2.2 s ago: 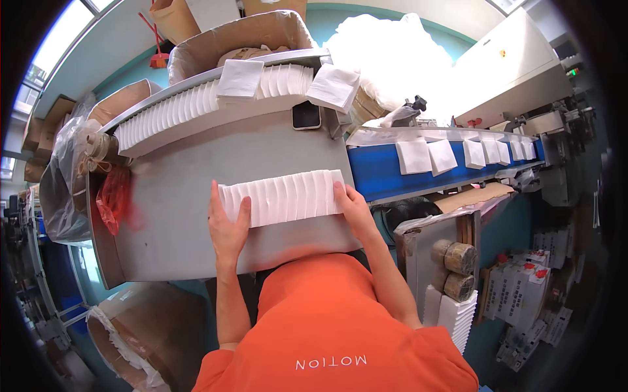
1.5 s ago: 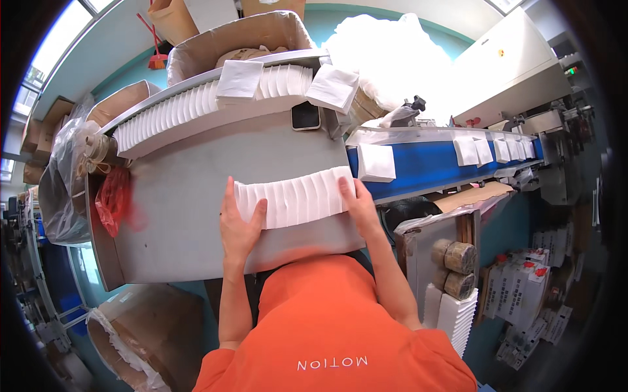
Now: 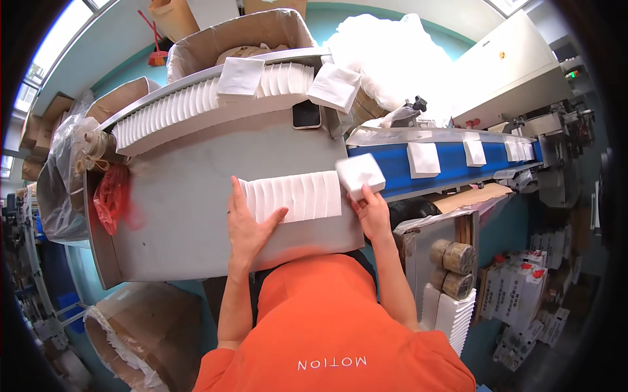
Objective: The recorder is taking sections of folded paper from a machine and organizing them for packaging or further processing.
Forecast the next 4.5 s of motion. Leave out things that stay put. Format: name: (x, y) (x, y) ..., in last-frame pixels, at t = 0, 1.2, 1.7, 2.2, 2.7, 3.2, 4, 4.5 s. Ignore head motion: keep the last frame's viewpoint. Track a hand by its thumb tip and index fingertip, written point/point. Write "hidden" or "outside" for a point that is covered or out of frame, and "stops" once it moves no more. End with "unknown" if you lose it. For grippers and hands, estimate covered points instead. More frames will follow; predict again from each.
short row of folded white paper: (291, 197) (306, 194) (287, 195) (276, 196) (303, 195) (308, 194) (305, 191) (312, 193)
left hand: (284, 211)/(230, 179) (276, 200)/(254, 180) (305, 212)/(275, 176) (293, 208)/(264, 178) (318, 213)/(291, 179) (325, 213)/(299, 181) (320, 207)/(291, 177) (326, 211)/(305, 179)
right hand: (366, 183)/(358, 182) (334, 180)/(335, 181) (320, 198)/(318, 191) (358, 175)/(342, 180) (337, 199)/(328, 199) (336, 197)/(336, 200) (333, 194)/(325, 191) (331, 184)/(328, 182)

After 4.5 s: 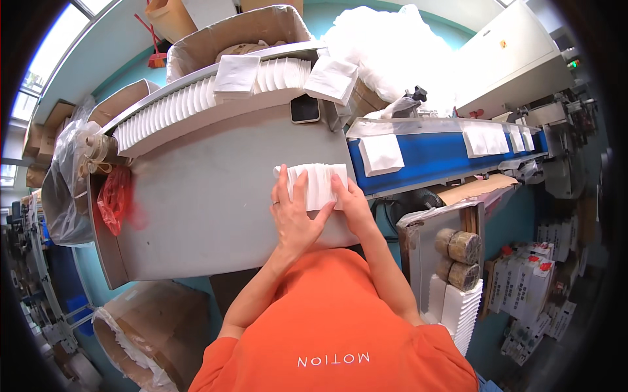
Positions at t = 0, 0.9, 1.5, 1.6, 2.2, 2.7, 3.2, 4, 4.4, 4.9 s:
short row of folded white paper: (313, 186) (315, 185) (320, 184) (328, 184) (324, 187) (325, 181) (322, 180) (211, 176) (234, 156) (187, 230)
small folded paper stack: hidden (359, 167) (412, 151) (412, 151) (412, 151) (412, 151) hidden hidden hidden hidden
small folded paper stack: hidden hidden (358, 167) (367, 151) (367, 151) (367, 151) hidden hidden hidden hidden
small folded paper stack: hidden hidden hidden hidden hidden hidden (334, 180) (315, 170) (312, 180) (312, 180)
left hand: (328, 205)/(306, 173) (322, 199)/(288, 172) (325, 201)/(296, 171) (326, 201)/(299, 172) (328, 204)/(301, 171) (316, 192)/(308, 170) (322, 191)/(308, 168) (193, 189)/(197, 179) (218, 168)/(220, 158) (179, 243)/(179, 231)
right hand: (332, 178)/(330, 175) (355, 176)/(349, 177) (360, 179)/(352, 177) (355, 173)/(347, 175) (337, 180)/(327, 185) (326, 172)/(326, 172) (326, 174)/(323, 170) (332, 167)/(335, 161) (264, 84)/(267, 70) (256, 60)/(257, 57)

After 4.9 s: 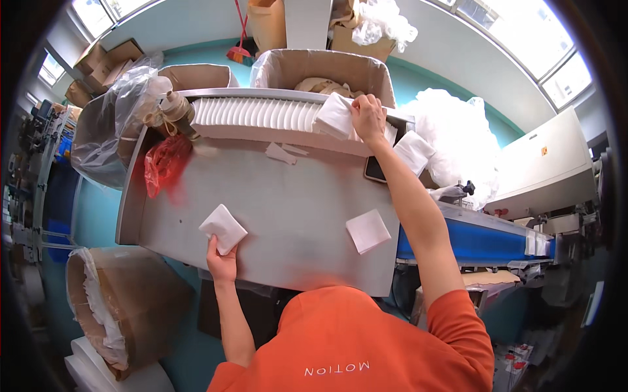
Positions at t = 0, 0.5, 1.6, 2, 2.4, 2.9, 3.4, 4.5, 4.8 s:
short row of folded white paper: (224, 228) (228, 235) (267, 229) (352, 230) (474, 228) (474, 228) (474, 228) hidden hidden
small folded paper stack: (368, 231) (368, 231) (362, 225) (500, 240) (500, 240) (500, 240) (500, 240) hidden hidden
left hand: (212, 236)/(217, 225) (216, 242)/(221, 232) (256, 232)/(261, 225) (357, 259)/(366, 240) (300, 166)/(281, 146) (248, 148)/(242, 145) (415, 287)/(434, 273) (419, 371)/(426, 379) (420, 370)/(427, 371)
right hand: (352, 109)/(355, 106) (340, 105)/(343, 102) (346, 257)/(347, 234) (375, 238)/(368, 233) (417, 243)/(426, 240) outside (398, 364)/(407, 367) (398, 386)/(402, 387) (398, 385)/(401, 386)

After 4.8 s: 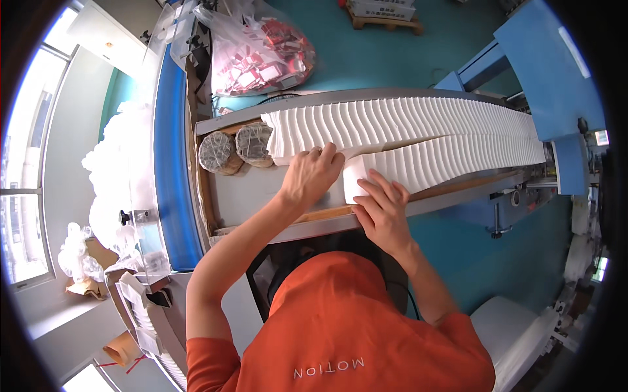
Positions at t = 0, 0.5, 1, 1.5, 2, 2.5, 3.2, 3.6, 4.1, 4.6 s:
long row of folded white paper: (353, 124) (353, 124) (353, 124) (353, 124) (354, 130) (326, 129) (249, 183) (240, 344) (229, 347) (227, 345)
round tape-wrapped weight: (220, 153) (220, 153) (216, 153) (344, 177) stops
round tape-wrapped weight: (255, 144) (255, 144) (255, 144) (255, 144) (233, 206) stops
left hand: (331, 174)/(331, 162) (343, 193)/(326, 165) (230, 175)/(199, 146) (302, 196)/(296, 171) (232, 183)/(237, 159) (241, 144)/(232, 143) (193, 262)/(152, 243) (264, 384)/(256, 387) outside outside
right hand: (357, 209)/(358, 203) (348, 201)/(354, 197) (354, 183)/(363, 188) (375, 186)/(384, 178) (461, 108)/(463, 108) (428, 108)/(431, 102) (368, 134)/(366, 86) (227, 310)/(216, 279) (199, 289)/(206, 282) (205, 277)/(204, 272)

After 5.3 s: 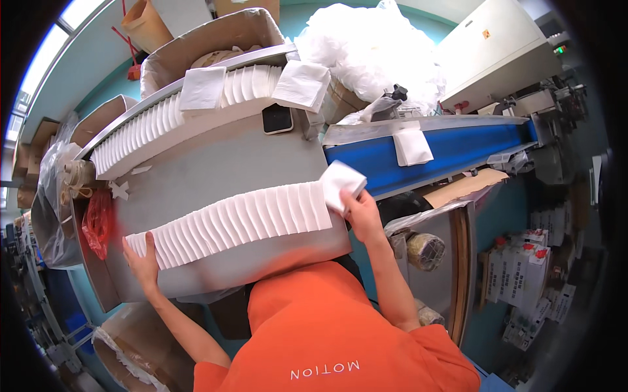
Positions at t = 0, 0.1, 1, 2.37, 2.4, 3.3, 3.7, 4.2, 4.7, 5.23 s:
long row of folded white paper: (234, 220) (236, 221) (233, 219) (237, 220) (239, 221) (239, 220) (241, 222) (246, 221) stops
small folded paper stack: (342, 185) (357, 161) (357, 161) hidden hidden hidden hidden hidden hidden hidden
right hand: (338, 192)/(332, 191) (340, 186)/(336, 188) (331, 197)/(328, 192) (319, 191)/(308, 198) (321, 195)/(311, 201) (316, 197)/(309, 200) (303, 200)/(310, 194) (310, 198)/(313, 190) (309, 199)/(313, 198) (313, 193)/(314, 192)

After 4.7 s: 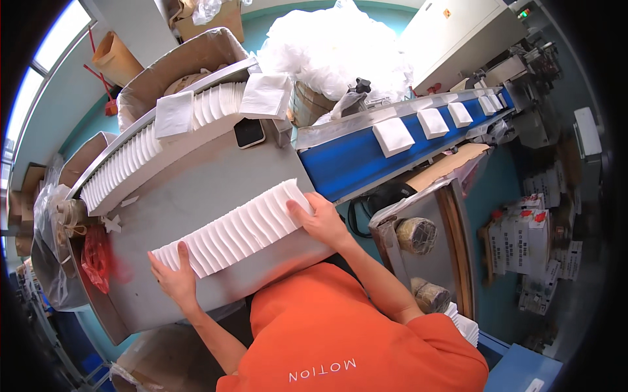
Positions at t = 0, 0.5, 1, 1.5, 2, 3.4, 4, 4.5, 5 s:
long row of folded white paper: (234, 235) (238, 234) (237, 233) (237, 231) (238, 228) (238, 227) (213, 229) (190, 234) (187, 233)
small folded paper stack: hidden hidden hidden hidden hidden hidden hidden (267, 190) (187, 121)
right hand: (291, 205)/(296, 204) (295, 199)/(296, 198) (293, 201)/(294, 196) (294, 199)/(298, 195) (294, 197)/(294, 195) (299, 204)/(296, 207) (258, 210)/(262, 199) (266, 183)/(267, 167) (211, 121)/(221, 107)

